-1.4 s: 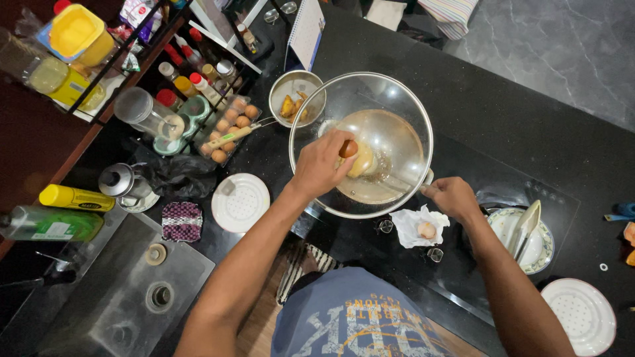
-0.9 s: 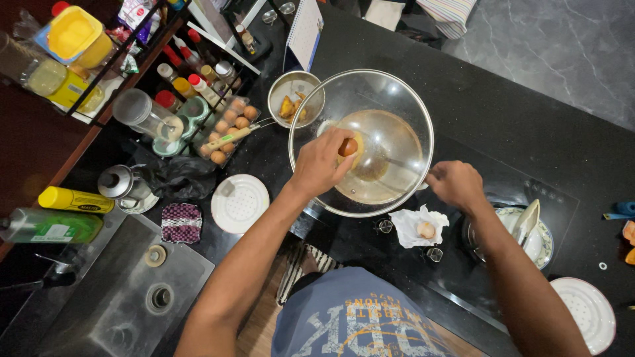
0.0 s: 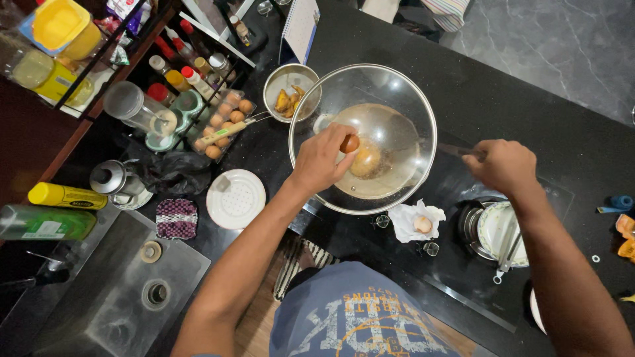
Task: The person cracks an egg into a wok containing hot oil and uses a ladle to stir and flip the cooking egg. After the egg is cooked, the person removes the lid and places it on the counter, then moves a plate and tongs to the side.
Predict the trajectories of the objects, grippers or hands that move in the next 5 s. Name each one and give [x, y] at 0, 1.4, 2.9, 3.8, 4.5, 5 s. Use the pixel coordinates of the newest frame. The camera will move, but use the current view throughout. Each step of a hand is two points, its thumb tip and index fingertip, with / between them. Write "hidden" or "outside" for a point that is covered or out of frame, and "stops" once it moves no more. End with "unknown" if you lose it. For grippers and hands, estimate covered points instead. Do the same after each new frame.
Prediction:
metal spatula ladle: [427, 148] [419, 173] [389, 184] [380, 184] stops
left hand: [355, 153]/[352, 132] [365, 158]/[364, 138] [360, 156]/[356, 135] [359, 153]/[354, 134] [357, 154]/[353, 134] [363, 157]/[360, 136]
right hand: [466, 160]/[474, 155] [444, 180]/[455, 179] [406, 201]/[411, 204] [396, 213]/[403, 215] stops

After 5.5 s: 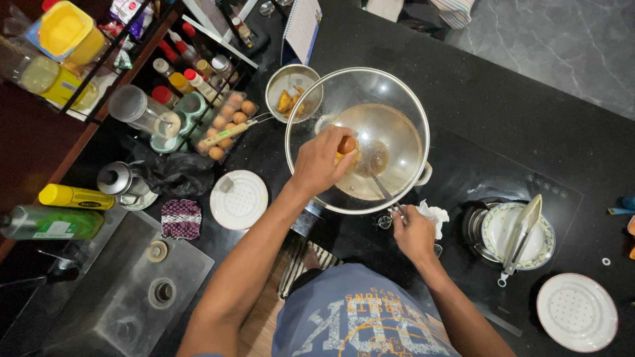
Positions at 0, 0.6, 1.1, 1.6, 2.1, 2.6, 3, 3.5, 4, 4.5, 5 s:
glass lid with wooden knob: [357, 141] [355, 140] [351, 139] [345, 141] [336, 145] [317, 140] [317, 142] [314, 141] [297, 138] [265, 135] [258, 142]
metal spatula ladle: [378, 183] [378, 182] [377, 182] [376, 179] [376, 183] [374, 188] [373, 186] [373, 186] [400, 169] [363, 90] [343, 66]
fried egg: [350, 157] [350, 157] [351, 155] [351, 156] [348, 158] [346, 161] [345, 159] [347, 157] [367, 144] [328, 83] [315, 69]
left hand: [355, 154]/[349, 133] [352, 153]/[347, 132] [348, 152]/[343, 133] [342, 153]/[337, 135] [334, 157]/[327, 139] [312, 153]/[302, 135] [313, 153]/[302, 137] [309, 153]/[299, 137] [293, 150]/[282, 135] [262, 149]/[248, 137] [256, 155]/[241, 146]
right hand: [394, 213]/[401, 212] [395, 214]/[401, 212] [395, 213]/[402, 211] [397, 210]/[403, 209] [399, 210]/[400, 215] [405, 215]/[406, 222] [400, 213]/[400, 219] [401, 213]/[400, 218] [438, 200]/[437, 204] [409, 102]/[411, 109] [378, 72]/[384, 75]

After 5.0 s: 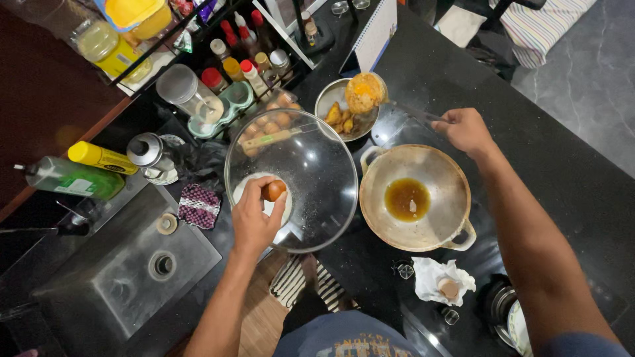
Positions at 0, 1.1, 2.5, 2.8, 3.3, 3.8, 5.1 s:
glass lid with wooden knob: [292, 180] [291, 191] [255, 272] [218, 283] [167, 284] [153, 278] [153, 248]
metal spatula ladle: [399, 106] [426, 104] [382, 224] [378, 223] [390, 221] [384, 200] [384, 200]
fried egg: [364, 93] [342, 97] stops
left hand: [285, 194]/[272, 181] [285, 205]/[272, 190] [251, 279]/[242, 264] [213, 290]/[202, 274] [166, 290]/[156, 275] [154, 282]/[145, 269] [155, 256]/[146, 242]
right hand: [436, 125]/[441, 130] [470, 134]/[476, 139] [386, 285]/[402, 274] [380, 286]/[402, 275] [407, 280]/[443, 278] [322, 258]/[328, 259] [272, 195]/[277, 196]

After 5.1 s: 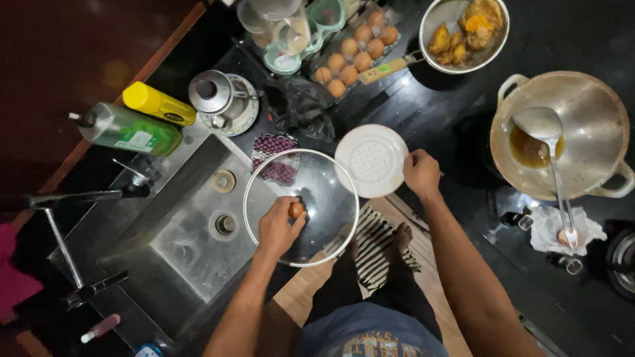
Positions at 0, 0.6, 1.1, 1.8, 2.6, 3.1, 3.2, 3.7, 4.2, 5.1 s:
glass lid with wooden knob: [302, 207] [304, 204] [318, 197] [321, 220] [601, 145] outside outside outside outside outside
white dotted plate with pink rim: [372, 161] [410, 168] [433, 199] [442, 220] [594, 295] outside outside [602, 239] [594, 232] [616, 227]
left hand: [303, 215]/[295, 200] [306, 210]/[297, 197] [322, 205]/[315, 190] [323, 227]/[318, 212] [608, 153]/[628, 118] outside outside outside outside outside
right hand: [408, 156]/[409, 156] [450, 177]/[447, 175] [470, 216]/[462, 218] [491, 242]/[480, 241] outside outside outside outside outside outside

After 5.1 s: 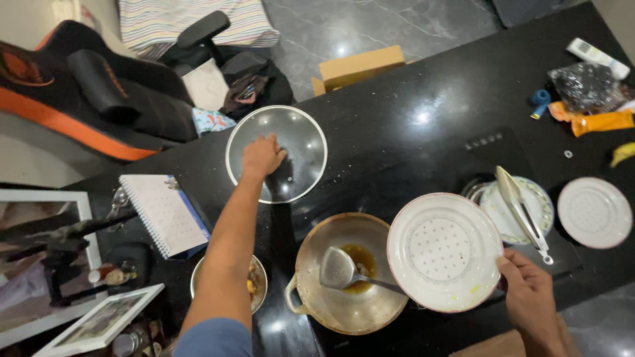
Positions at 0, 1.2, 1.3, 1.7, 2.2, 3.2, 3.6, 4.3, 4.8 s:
white dotted plate with pink rim: [444, 252] outside outside outside outside outside outside stops
white dish with green floral rim: [517, 210] [517, 210] [517, 210] [517, 210] [517, 210] [517, 210] [517, 210] [517, 210] [519, 224]
metal tongs: [522, 211] [522, 211] [522, 211] [522, 211] [522, 211] [522, 211] [522, 211] [522, 211] [522, 228]
left hand: [285, 152]/[272, 143] [350, 229]/[331, 194] [417, 279]/[400, 248] outside [536, 296]/[524, 289] [484, 245]/[484, 244] stops
right hand: [500, 258]/[488, 256] outside outside outside outside outside outside outside outside

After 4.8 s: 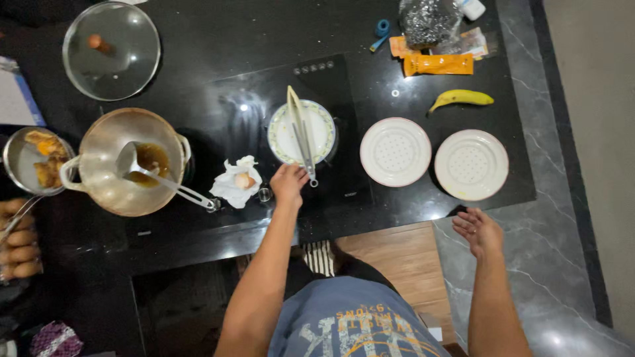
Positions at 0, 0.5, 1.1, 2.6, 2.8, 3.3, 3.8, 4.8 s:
white dotted plate with pink rim: [395, 152] [395, 152] [395, 152] [396, 147] [395, 150] [397, 145] [400, 128] [394, 121]
white dish with green floral rim: [302, 133] [315, 135] [393, 180] [482, 165] [480, 165] [480, 168] [471, 172] [463, 166]
metal tongs: [301, 135] [315, 137] [395, 183] [486, 164] [482, 165] [484, 165] [475, 171] [464, 165]
left hand: [296, 161]/[297, 160] [300, 168]/[302, 168] [364, 198]/[367, 197] [394, 180]/[392, 184] [393, 179]/[391, 184] [403, 170]/[398, 175] [401, 148]/[394, 157] [278, 237]/[296, 242]
right hand: [477, 207]/[468, 208] [459, 206]/[451, 206] [439, 210]/[433, 205] [502, 182]/[500, 182] [502, 183]/[500, 182] [502, 186]/[502, 181] [490, 189]/[500, 186] [499, 181]/[496, 190]

